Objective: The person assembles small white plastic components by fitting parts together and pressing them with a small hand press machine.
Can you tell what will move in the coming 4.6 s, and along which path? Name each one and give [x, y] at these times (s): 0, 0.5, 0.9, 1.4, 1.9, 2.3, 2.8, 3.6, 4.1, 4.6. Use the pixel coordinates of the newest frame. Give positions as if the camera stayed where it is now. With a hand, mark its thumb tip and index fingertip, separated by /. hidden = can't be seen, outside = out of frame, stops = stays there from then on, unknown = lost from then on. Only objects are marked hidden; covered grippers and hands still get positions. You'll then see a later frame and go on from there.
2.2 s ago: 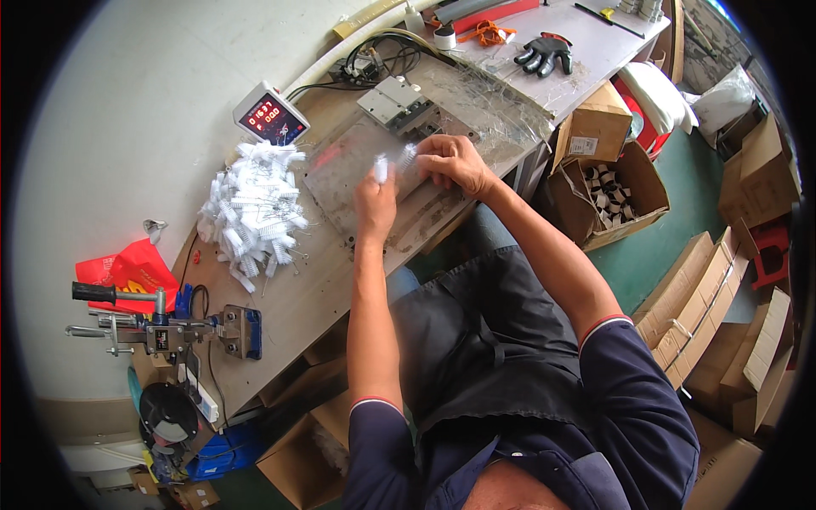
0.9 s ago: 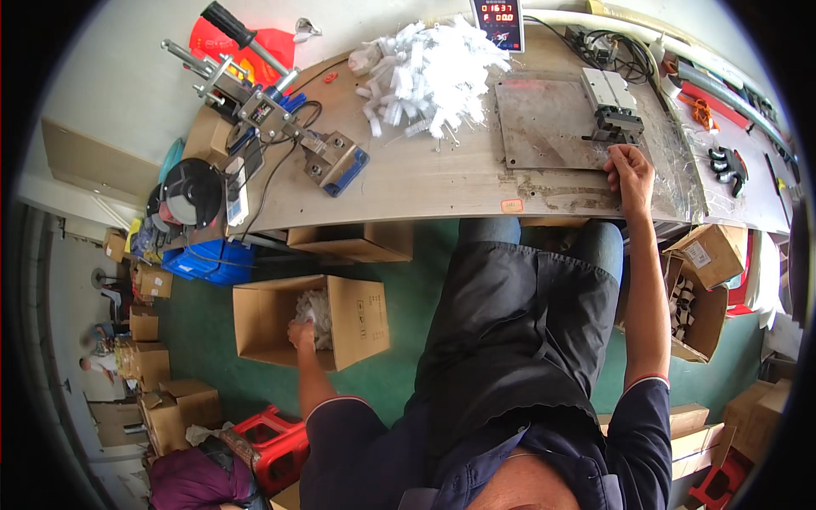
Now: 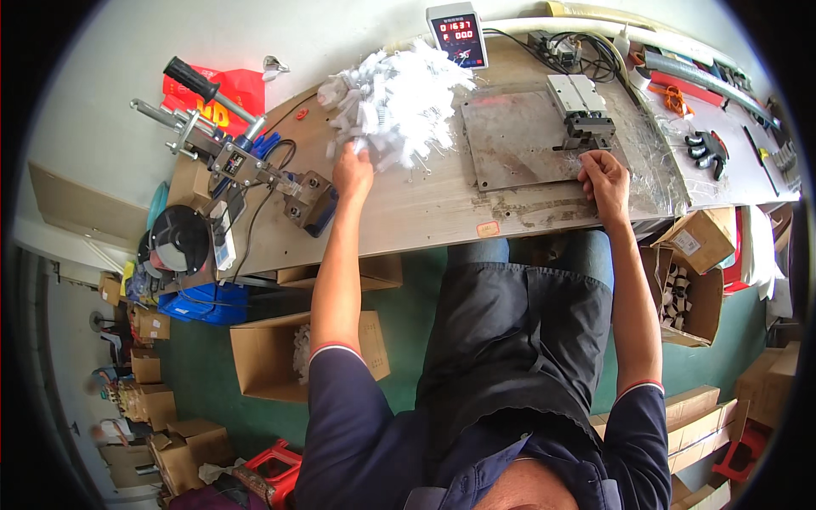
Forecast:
small white bristle brush: hidden [381, 181] [508, 173] [582, 168] [589, 151] [591, 151] [586, 145] [582, 146] [579, 154] [578, 165]
left hand: [364, 151]/[353, 145] [381, 186]/[375, 173] [493, 179]/[505, 161] [509, 130]/[510, 122] [499, 132]/[497, 119] [500, 133]/[498, 122] [502, 132]/[500, 121] [565, 154]/[567, 146] [557, 163]/[563, 167] [574, 175]/[574, 181]
right hand: [585, 156]/[580, 161] [572, 158]/[571, 158] [526, 174]/[529, 172] [595, 189]/[600, 193] [593, 172]/[598, 178] [594, 169]/[598, 174] [588, 158]/[593, 170] [588, 155]/[592, 165] [591, 154]/[588, 149] [589, 151]/[584, 162]

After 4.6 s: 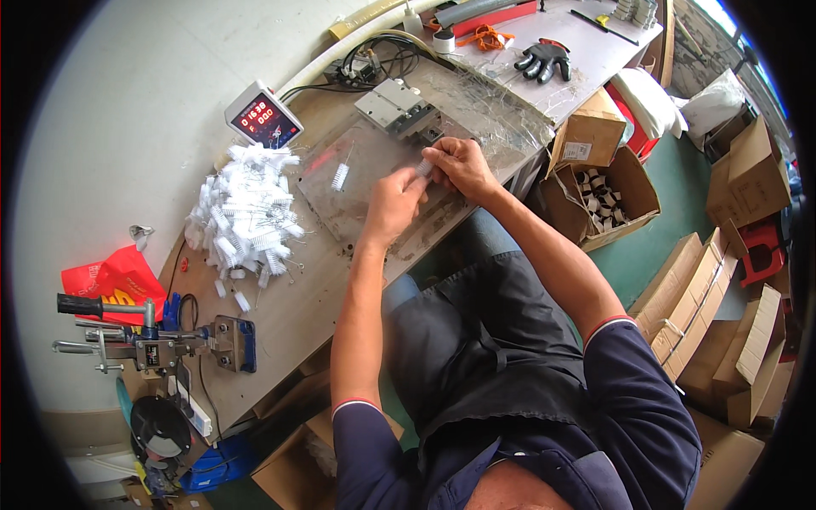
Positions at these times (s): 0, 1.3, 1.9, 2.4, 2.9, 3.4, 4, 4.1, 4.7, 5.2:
small white bristle brush: [422, 170] [289, 183] [297, 182] [301, 180] [312, 176] [391, 168] [388, 175] [387, 177] [398, 185] [382, 190]
small white bristle brush: [340, 176] [350, 160] [425, 150] [422, 147] [418, 145] [407, 151] [405, 148] [405, 149] [411, 164] [376, 176]
left hand: [423, 182]/[427, 186] [303, 193]/[288, 185] [309, 192]/[298, 182] [312, 191]/[307, 183] [319, 191]/[317, 184] [398, 168]/[391, 164] [387, 184]/[385, 171] [387, 185]/[384, 172] [393, 187]/[393, 177] [371, 198]/[367, 184]
right hand: [424, 150]/[427, 162] [378, 166]/[385, 164] [441, 160]/[450, 164] [439, 158]/[446, 161] [427, 155]/[439, 160] [425, 155]/[436, 159] [427, 150]/[435, 154] [427, 151]/[435, 154] [421, 155]/[423, 160] [405, 170]/[406, 178]

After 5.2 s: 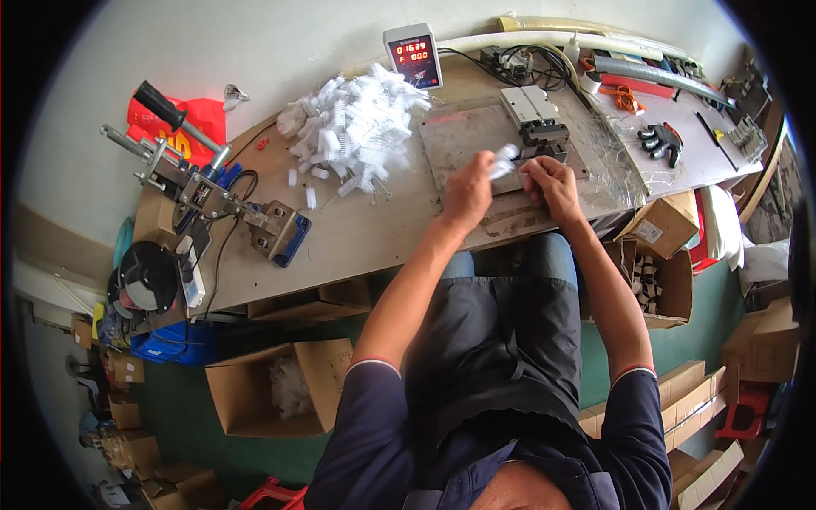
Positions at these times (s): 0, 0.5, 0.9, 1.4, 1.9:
small white bristle brush: [498, 170] [366, 182] [374, 181] [374, 174] [394, 174]
small white bristle brush: hidden hidden [377, 155] [500, 167] [546, 158]
left hand: [485, 171]/[489, 158] [371, 173]/[360, 163] [376, 171]/[366, 162] [382, 168]/[371, 160] [408, 162]/[395, 161]
right hand: [524, 165]/[521, 172] [401, 157]/[405, 156] [391, 159]/[398, 157] [510, 184]/[513, 186] [551, 174]/[553, 179]

